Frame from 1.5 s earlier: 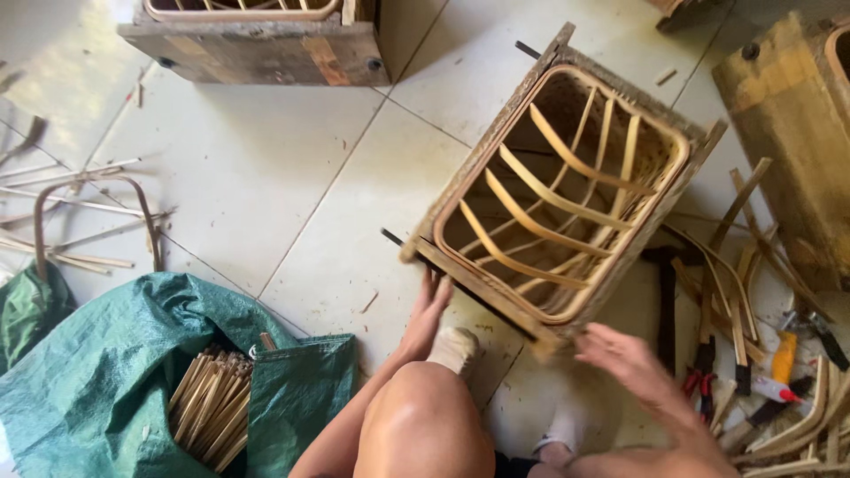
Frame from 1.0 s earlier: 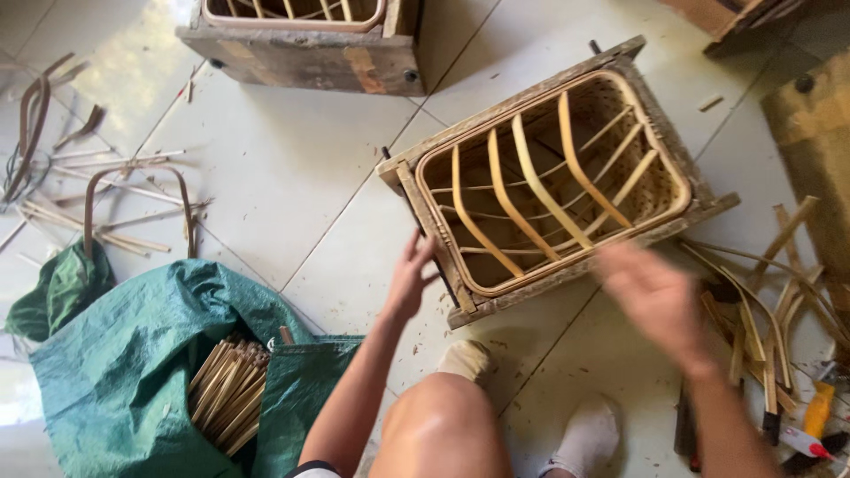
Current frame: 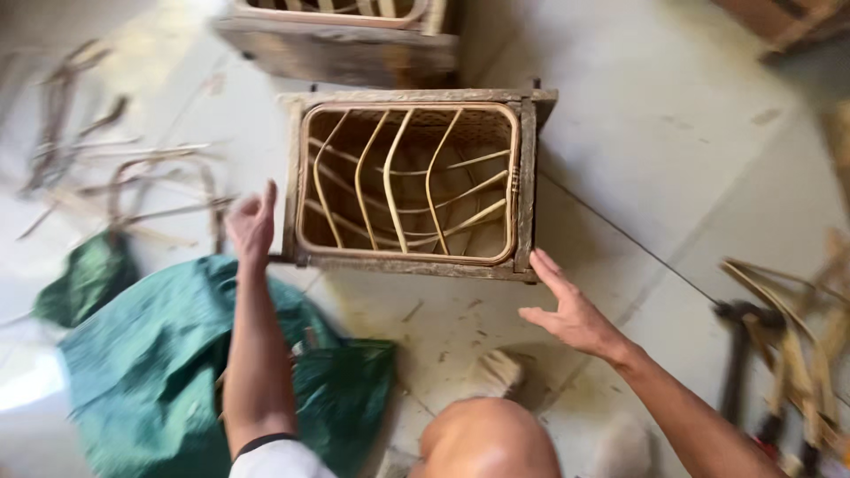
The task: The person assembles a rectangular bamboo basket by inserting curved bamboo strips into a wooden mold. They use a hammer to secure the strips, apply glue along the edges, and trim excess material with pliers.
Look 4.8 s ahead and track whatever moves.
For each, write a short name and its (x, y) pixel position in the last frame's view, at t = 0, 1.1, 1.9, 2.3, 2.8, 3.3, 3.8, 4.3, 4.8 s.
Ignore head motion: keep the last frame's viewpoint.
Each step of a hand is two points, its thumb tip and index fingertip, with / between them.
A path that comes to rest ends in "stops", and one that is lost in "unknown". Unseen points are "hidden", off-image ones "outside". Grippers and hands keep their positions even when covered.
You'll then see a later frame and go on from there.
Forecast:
weathered gray wooden mold with bamboo basket: (412, 183) (315, 155) (324, 140) stops
bunch of loose bamboo strips: (790, 312) (790, 312) (790, 312) (759, 326) (689, 358) (695, 373) stops
left hand: (272, 183)/(272, 194) (433, 238)/(437, 221) (522, 348)/(502, 355) (542, 359)/(537, 338) (600, 329)/(583, 284) (609, 377)/(601, 335) (667, 331)/(640, 280) (639, 312)/(626, 291) (623, 262)/(612, 238)
right hand: (527, 312)/(537, 254) (581, 349)/(577, 336) (761, 335)/(783, 326) (742, 333)/(756, 327) (699, 378)/(701, 358) (777, 416)/(837, 417) (813, 412)/outside (849, 212)/outside (816, 212)/outside

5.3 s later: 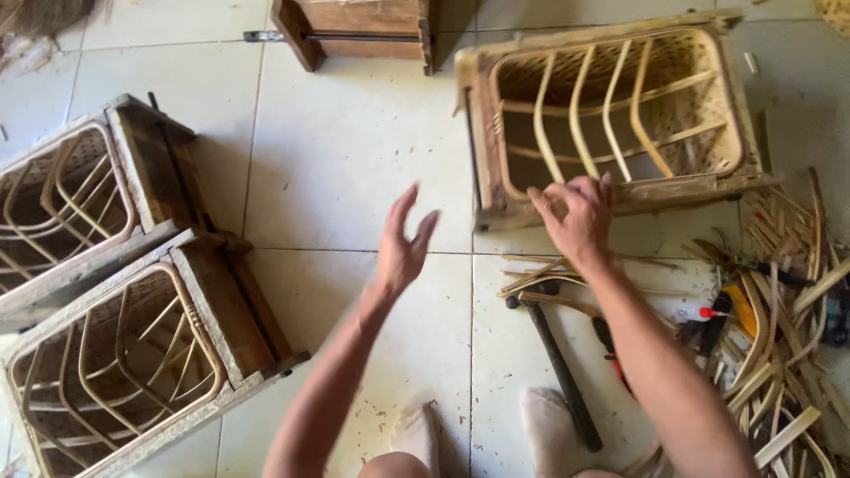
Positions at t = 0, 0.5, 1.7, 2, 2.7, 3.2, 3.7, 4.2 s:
yellowish wooden mold with bamboo basket: (608, 117) (598, 173) (468, 249) (485, 251) (469, 249) (466, 237) (464, 227) (460, 221)
hammer with dark handle: (558, 361) (558, 361) (661, 399) (692, 393) (645, 367) (632, 298) (607, 179) (545, 142)
left hand: (438, 220)/(418, 184) (463, 242)/(484, 174) (463, 374)/(440, 333) (453, 369)/(442, 329) (474, 372)/(451, 340) (406, 315)/(400, 294) (407, 308)/(398, 288) (406, 308)/(400, 289)
right hand: (531, 199)/(552, 199) (529, 258)/(542, 260) (652, 389)/(646, 402) (677, 398)/(669, 403) (627, 354)/(624, 338) (605, 284)/(605, 275) (576, 159)/(574, 166) (513, 126)/(514, 130)

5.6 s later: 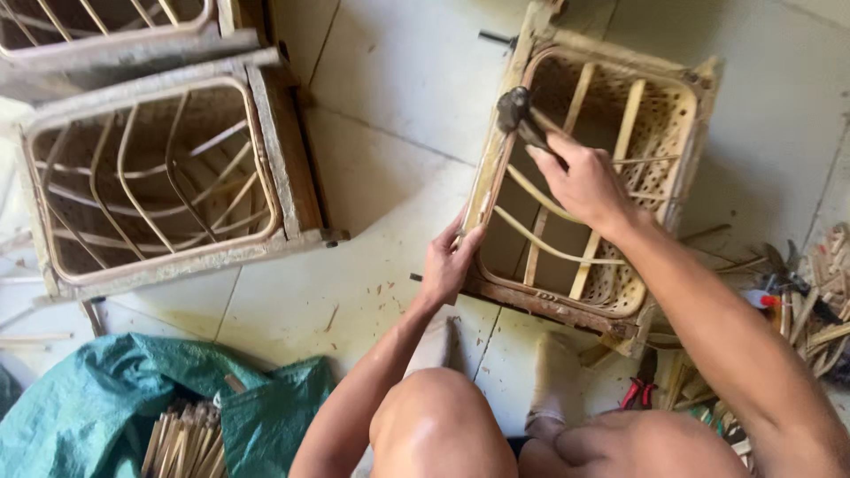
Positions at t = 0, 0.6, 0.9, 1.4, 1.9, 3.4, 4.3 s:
yellowish wooden mold with bamboo basket: (587, 186) (588, 207) (571, 198) (577, 197) (570, 201) (573, 212) (583, 227)
hammer with dark handle: (558, 153) (615, 141) (620, 116) (524, 158) (508, 267) (512, 281) (585, 353)
left hand: (482, 235)/(471, 209) (501, 265)/(468, 212) (473, 276)/(454, 222) (476, 277)/(453, 224) (468, 319)/(445, 264) (460, 315)/(445, 263) (502, 333)/(503, 289)
right hand: (545, 150)/(542, 154) (589, 103)/(580, 111) (591, 96)/(583, 99) (510, 160)/(514, 172) (511, 280)/(503, 247) (515, 295)/(507, 268) (589, 376)/(588, 339)

